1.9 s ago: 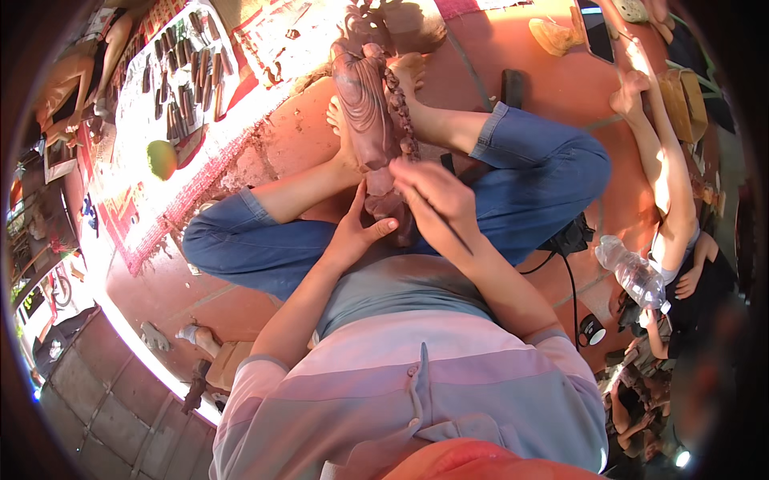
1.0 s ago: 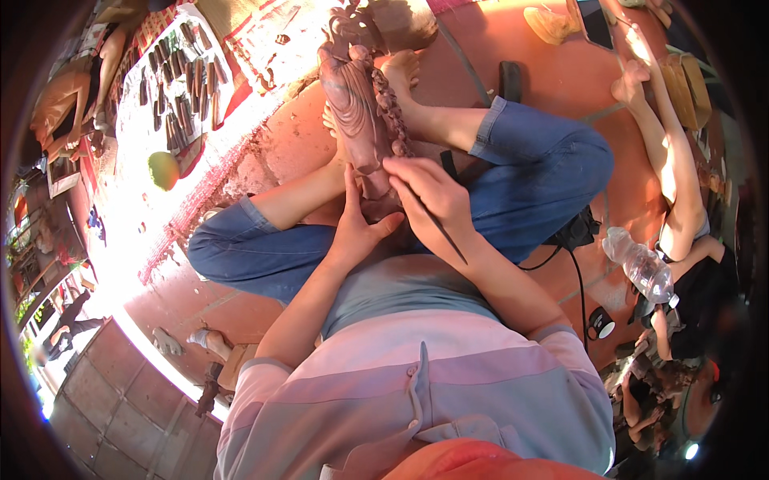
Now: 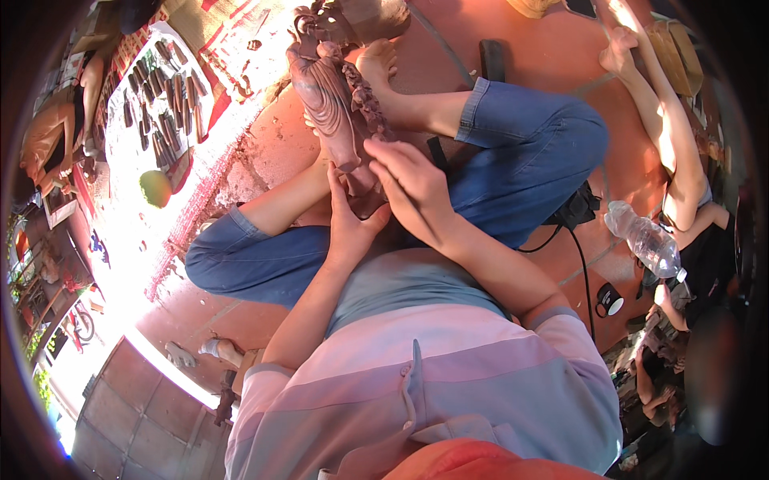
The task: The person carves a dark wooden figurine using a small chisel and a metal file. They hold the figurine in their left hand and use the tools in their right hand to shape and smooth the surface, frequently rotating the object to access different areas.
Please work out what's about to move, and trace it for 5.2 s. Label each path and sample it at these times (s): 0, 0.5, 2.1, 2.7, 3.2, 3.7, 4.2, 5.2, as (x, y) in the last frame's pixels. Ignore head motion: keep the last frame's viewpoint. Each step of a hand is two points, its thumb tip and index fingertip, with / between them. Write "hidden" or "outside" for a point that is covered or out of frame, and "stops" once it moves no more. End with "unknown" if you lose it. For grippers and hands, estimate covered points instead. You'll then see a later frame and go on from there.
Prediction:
dark wooden figurine: (339, 116) (342, 115) (349, 105) (349, 105) (359, 127) (356, 129) (354, 124) (340, 133)
flat metal carving chisel: (400, 186) (403, 207) (393, 228) (426, 226) (485, 119) (492, 117) (478, 122) (371, 99)
left hand: (391, 209)/(332, 166) (389, 211)/(333, 163) (396, 183)/(340, 144) (397, 187)/(337, 147) (367, 185)/(341, 158) (348, 106)/(315, 77) (338, 128)/(314, 103) (379, 137)/(344, 92)
right hand: (380, 165)/(373, 146) (375, 189)/(368, 167) (371, 233)/(358, 223) (381, 223)/(369, 212) (489, 102)/(482, 99) (498, 98)/(471, 99) (496, 104)/(469, 111) (377, 113)/(363, 90)

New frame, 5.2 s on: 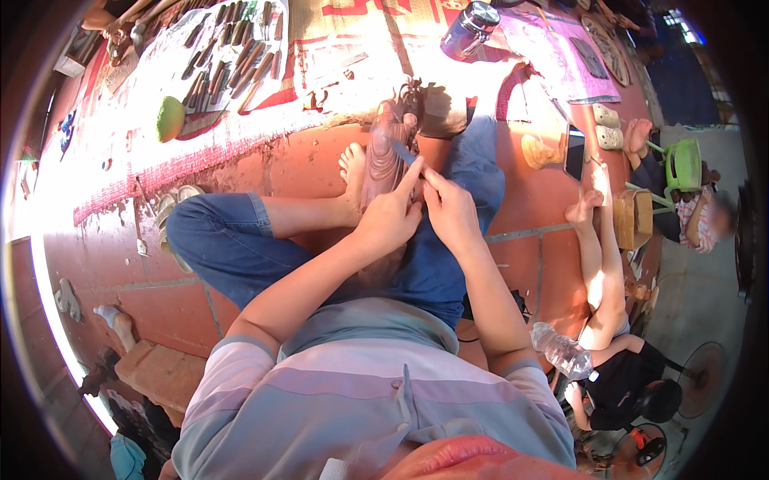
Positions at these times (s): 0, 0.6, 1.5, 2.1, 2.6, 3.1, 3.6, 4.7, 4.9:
flat metal carving chisel: (425, 172) (419, 176) (413, 176) (412, 168) (405, 167) (404, 168) (403, 179) (411, 153) (409, 178)
left hand: (414, 200)/(408, 156) (418, 215)/(407, 163) (409, 217)/(401, 159) (408, 210)/(397, 155) (399, 207)/(396, 155) (402, 209)/(392, 152) (399, 214)/(393, 159) (404, 205)/(401, 149) (405, 216)/(401, 160)
right hand: (425, 183)/(422, 163) (428, 190)/(421, 171) (421, 184)/(413, 166) (420, 181)/(413, 162) (414, 199)/(409, 171) (404, 183)/(401, 161) (405, 191)/(402, 172) (411, 178)/(409, 156) (412, 189)/(410, 169)

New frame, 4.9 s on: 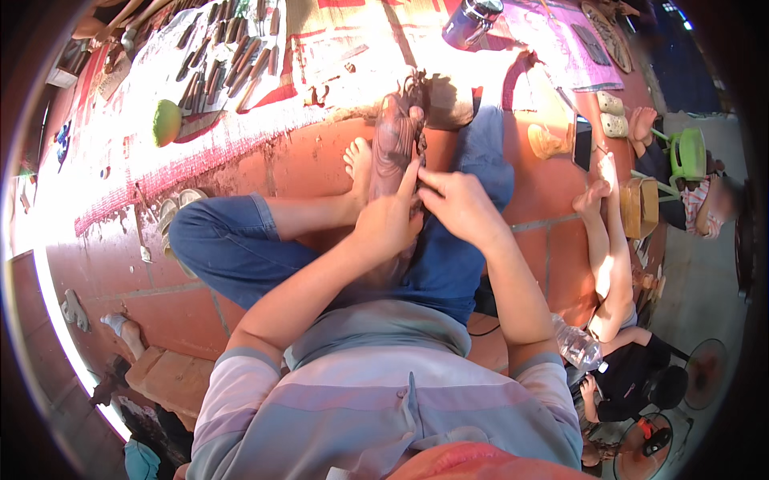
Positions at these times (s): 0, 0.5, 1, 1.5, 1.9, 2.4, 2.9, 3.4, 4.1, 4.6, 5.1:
dark wooden figurine: (394, 170) (398, 174) (402, 157) (403, 153) (402, 154) (396, 172) (395, 170) (394, 173) (394, 173) (395, 172) (394, 166)
flat metal carving chisel: (419, 174) (419, 169) (424, 157) (396, 189) (420, 213) (451, 182) (437, 202) (446, 188) (445, 198) (442, 199) (440, 186)
left hand: (415, 213)/(410, 156) (414, 213)/(414, 156) (410, 202)/(413, 150) (371, 190)/(386, 167) (384, 183)/(389, 175) (429, 204)/(424, 152) (416, 217)/(407, 164) (422, 211)/(414, 155) (420, 223)/(415, 166) (418, 227)/(411, 166) (419, 217)/(407, 155)
right hand: (423, 186)/(420, 165) (421, 195)/(419, 172) (421, 182)/(418, 162) (393, 205)/(386, 196) (404, 212)/(408, 196) (435, 164)/(437, 170) (418, 174)/(426, 180) (424, 170)/(430, 173) (429, 177)/(434, 182) (425, 173)/(432, 178) (423, 169)/(428, 172)

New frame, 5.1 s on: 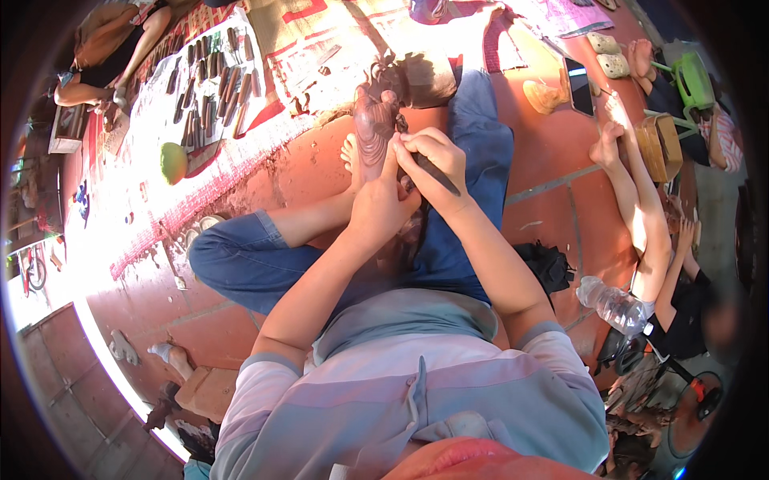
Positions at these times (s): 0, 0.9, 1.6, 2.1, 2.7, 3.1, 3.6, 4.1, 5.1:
flat metal carving chisel: (423, 162) (425, 173) (433, 166) (443, 163) (425, 184) (429, 169) (429, 141) (417, 188) (294, 195)
left hand: (415, 198)/(389, 140) (411, 202)/(390, 143) (407, 202)/(395, 144) (410, 189)/(404, 134) (407, 208)/(396, 152) (407, 196)/(391, 144) (406, 170)/(393, 118) (404, 203)/(388, 151) (347, 161)/(334, 148)
right hand: (401, 149)/(408, 151) (402, 154)/(408, 156) (406, 150)/(415, 153) (414, 143)/(420, 148) (404, 166)/(413, 170) (403, 155)/(412, 157) (403, 129)/(409, 130) (396, 165)/(403, 168) (264, 226)/(283, 202)

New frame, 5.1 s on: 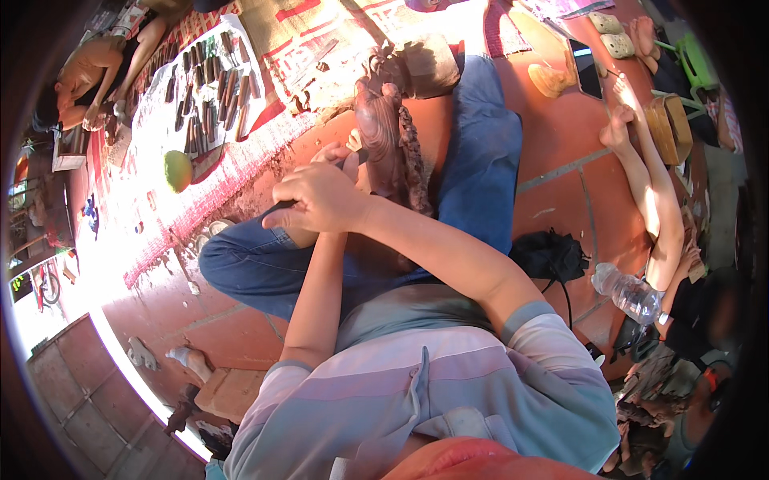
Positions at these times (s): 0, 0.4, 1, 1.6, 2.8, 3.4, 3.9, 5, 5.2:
flat metal carving chisel: (300, 197) (305, 189) (301, 198) (459, 173) (431, 190) (425, 199) (435, 179) (410, 215) (421, 183)
left hand: (354, 158)/(339, 145) (361, 156)/(352, 141) (361, 163)/(351, 141) (407, 202)/(418, 192) (409, 169)/(429, 157) (407, 174)/(427, 167) (412, 162)/(433, 157) (388, 193)/(407, 186) (395, 194)/(408, 186)
right hand: (271, 231)/(290, 205) (271, 220)/(309, 197) (275, 227)/(298, 204) (423, 162)/(415, 148) (405, 162)/(399, 148) (407, 175)/(396, 162) (407, 160)/(401, 146) (392, 192)/(388, 180) (401, 185)/(396, 179)

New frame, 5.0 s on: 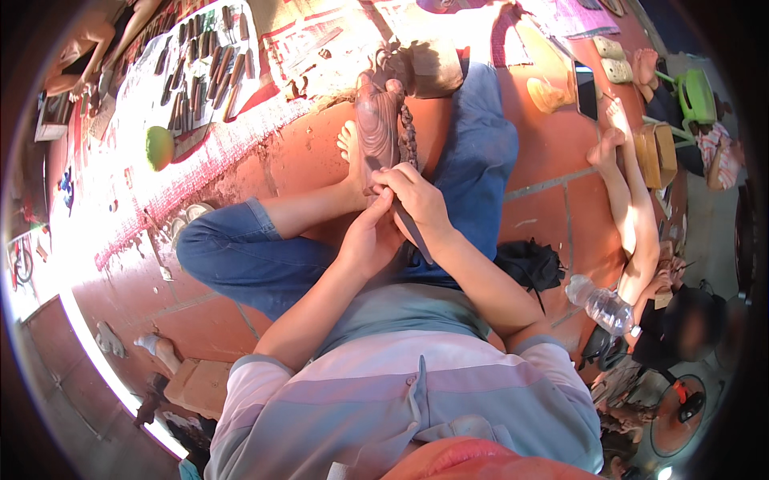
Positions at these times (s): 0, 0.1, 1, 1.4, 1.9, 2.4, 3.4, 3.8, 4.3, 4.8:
dark wooden figurine: (384, 154) (384, 154) (379, 155) (379, 155) (377, 161) (372, 164) (380, 164) (386, 164) (388, 161) (395, 159)
flat metal carving chisel: (402, 214) (418, 183) (464, 155) (449, 175) (446, 172) (469, 133) (457, 140) (460, 132) (459, 123) (449, 130)
left hand: (382, 190)/(401, 184) (391, 191)/(403, 185) (424, 202)/(424, 177) (376, 205)/(369, 176) (407, 239)/(361, 180) (401, 247)/(373, 174) (387, 248)/(372, 181) (385, 249)/(367, 179) (387, 250)/(369, 179) (381, 248)/(363, 179)
right hand: (386, 189)/(383, 176) (397, 183)/(393, 176) (440, 140)/(439, 123) (409, 162)/(404, 149) (401, 152)/(414, 155) (413, 136)/(423, 136) (400, 141)/(410, 141) (402, 138)/(409, 137) (400, 136)/(408, 138) (395, 139)/(401, 138)

